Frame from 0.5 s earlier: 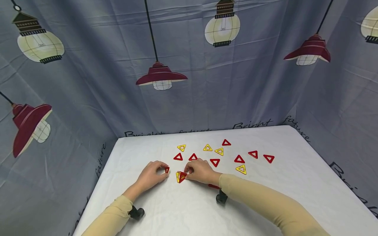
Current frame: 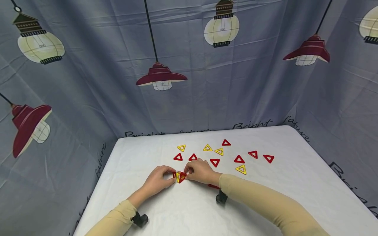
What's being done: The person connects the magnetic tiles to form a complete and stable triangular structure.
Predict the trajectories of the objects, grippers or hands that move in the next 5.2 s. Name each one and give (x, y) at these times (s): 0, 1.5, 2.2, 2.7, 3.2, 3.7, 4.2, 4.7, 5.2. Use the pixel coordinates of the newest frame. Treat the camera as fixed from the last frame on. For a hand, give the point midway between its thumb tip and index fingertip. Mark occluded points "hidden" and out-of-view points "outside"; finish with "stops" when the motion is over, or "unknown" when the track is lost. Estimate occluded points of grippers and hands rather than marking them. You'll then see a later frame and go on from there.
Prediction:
left hand: (179, 177) (183, 177) (184, 177) (184, 177) (183, 178) (183, 178) (182, 179) (181, 179) (172, 162)
right hand: (188, 177) (188, 178) (188, 178) (188, 178) (187, 178) (187, 178) (187, 178) (187, 178) (192, 166)

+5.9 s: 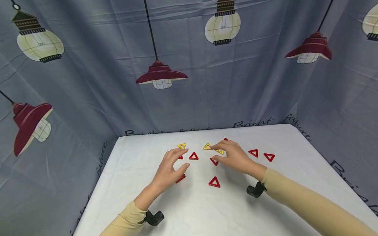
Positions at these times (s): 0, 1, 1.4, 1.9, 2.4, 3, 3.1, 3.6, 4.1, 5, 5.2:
yellow triangular magnetic tile: (242, 168) (242, 168) (242, 168) (242, 168) (242, 168) (241, 169) (242, 169) (239, 173) (237, 175) (232, 175) (231, 175)
left hand: (192, 158) (220, 180) stops
right hand: (215, 154) (239, 160) (246, 166) (248, 168) (248, 168) (247, 170) (247, 171) (241, 176) (240, 176) (234, 178) (234, 177)

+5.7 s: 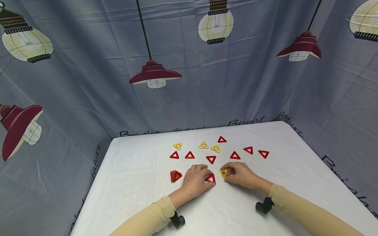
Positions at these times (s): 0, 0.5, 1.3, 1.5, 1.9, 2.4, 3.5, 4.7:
yellow triangular magnetic tile: (224, 173) (220, 175) (217, 176) stops
left hand: (217, 180) (217, 180) (216, 180) (216, 180) (217, 180) (216, 180) (217, 180) (178, 154)
right hand: (226, 176) (222, 178) (218, 178) stops

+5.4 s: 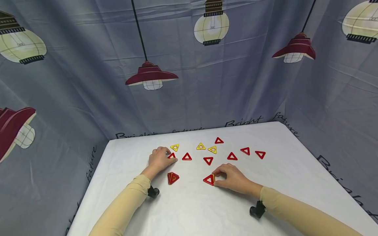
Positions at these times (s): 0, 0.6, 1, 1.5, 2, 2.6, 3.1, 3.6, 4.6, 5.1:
red triangular magnetic tile: (172, 156) (170, 157) (170, 158) (169, 158) (168, 158) (167, 157) (166, 156) (167, 153) (200, 162) (205, 174)
left hand: (177, 158) (175, 158) (173, 158) (173, 160) (173, 160) (170, 159) (171, 158) (172, 154) (204, 163) (210, 175)

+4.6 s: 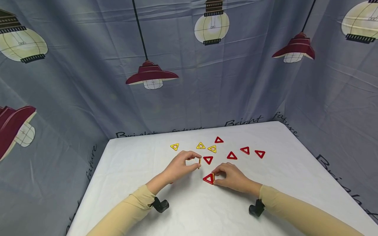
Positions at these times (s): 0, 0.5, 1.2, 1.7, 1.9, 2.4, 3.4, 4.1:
red triangular magnetic tile: (200, 161) (205, 173) (205, 173) stops
left hand: (204, 162) (210, 174) (210, 175) (211, 174) (210, 176) (210, 178) stops

